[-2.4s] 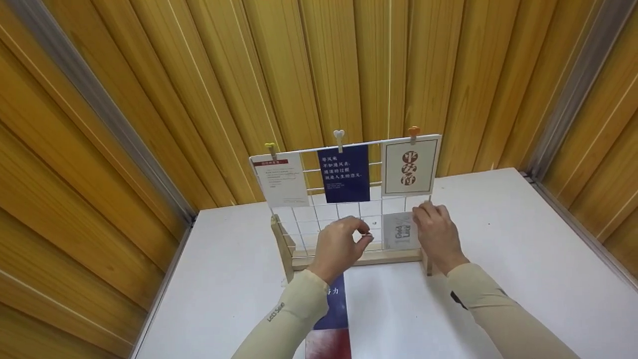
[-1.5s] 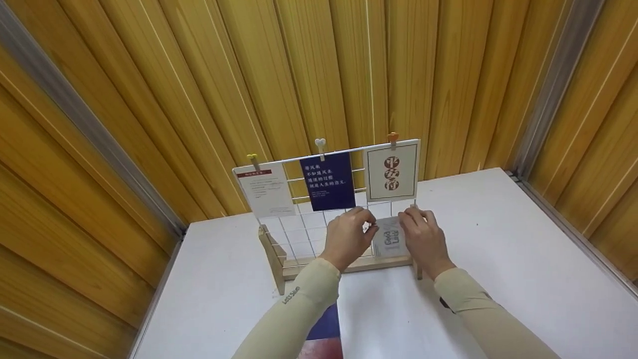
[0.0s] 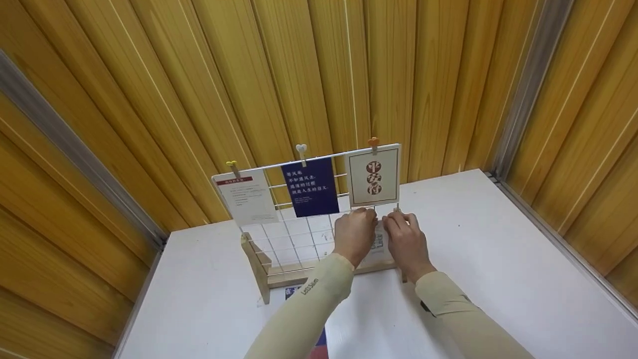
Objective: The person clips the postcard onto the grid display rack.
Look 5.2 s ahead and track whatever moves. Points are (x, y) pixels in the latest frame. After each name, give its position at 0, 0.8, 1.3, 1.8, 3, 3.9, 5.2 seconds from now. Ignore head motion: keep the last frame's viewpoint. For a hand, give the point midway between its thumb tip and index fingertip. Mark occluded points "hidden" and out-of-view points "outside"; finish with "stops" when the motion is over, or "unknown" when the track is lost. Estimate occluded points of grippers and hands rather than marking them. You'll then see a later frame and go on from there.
left hand: (379, 223) (381, 227) (366, 233) (336, 248) (273, 282) (230, 342) outside
right hand: (390, 224) (391, 225) (390, 226) (393, 226) (363, 258) (335, 306) outside

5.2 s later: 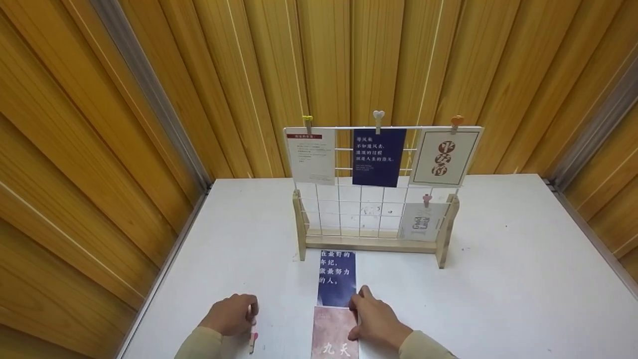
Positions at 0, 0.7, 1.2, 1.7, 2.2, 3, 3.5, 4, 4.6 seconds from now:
red postcard with white characters: (334, 335) (335, 344) (335, 346) (336, 337) (344, 321) (359, 275) (365, 239) (371, 222) (370, 217)
wooden clip with dusty pink heart: (250, 311) (266, 304) (278, 295) (280, 292) (283, 291) (286, 293) (285, 295) (285, 297) (296, 291)
left hand: (259, 323) (273, 306) (286, 293) (291, 288) (293, 288) (296, 290) (295, 291) (294, 293) (304, 287)
right hand: (354, 328) (355, 331) (354, 326) (355, 316) (365, 299) (381, 260) (389, 232) (393, 216) (392, 208)

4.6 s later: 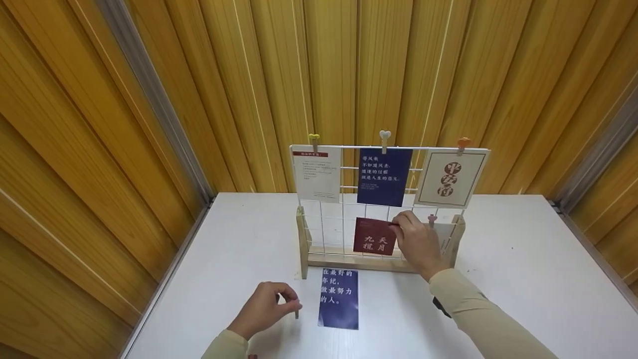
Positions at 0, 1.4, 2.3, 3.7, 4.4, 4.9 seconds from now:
wooden clip with dusty pink heart: (297, 311) (360, 222) hidden (380, 216) stops
left hand: (306, 307) (377, 225) (387, 222) (356, 233) (320, 247) (288, 281)
right hand: (397, 227) (396, 227) (397, 228) (396, 228) (371, 240) (354, 256)

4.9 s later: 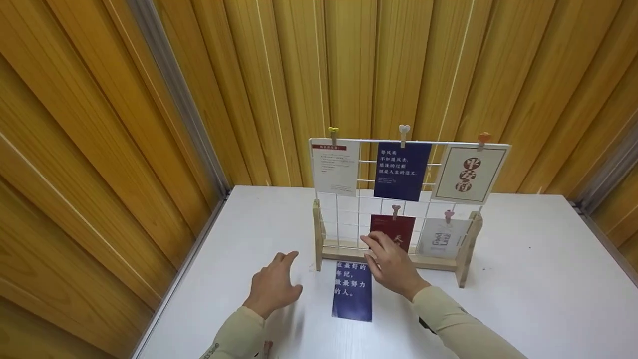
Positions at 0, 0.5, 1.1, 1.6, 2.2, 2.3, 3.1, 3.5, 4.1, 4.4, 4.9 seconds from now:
navy postcard with large white text: (353, 290) (353, 290) (353, 290) (352, 290) (351, 299) (351, 299) (347, 291) (344, 279) (340, 256) (341, 244) (340, 228)
wooden clip with bright pink heart: (267, 349) (267, 349) hidden hidden hidden hidden hidden hidden (282, 331) (285, 325) (288, 321)
left hand: (304, 272) (285, 320) (274, 352) (273, 356) (277, 347) (279, 346) (283, 338) (283, 339) (290, 334) (293, 327) (296, 323)
right hand: (369, 250) (364, 258) (364, 276) (363, 290) (365, 291) (364, 290) (363, 272) (359, 260) (358, 247) (359, 235) (361, 222)

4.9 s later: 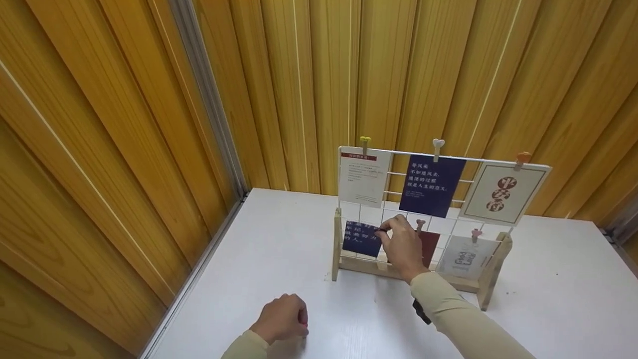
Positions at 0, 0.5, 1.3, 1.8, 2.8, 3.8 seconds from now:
wooden clip with bright pink heart: (304, 330) (309, 322) (341, 257) hidden hidden (363, 215)
left hand: (312, 333) (317, 324) (349, 260) (363, 228) (368, 222) (367, 221)

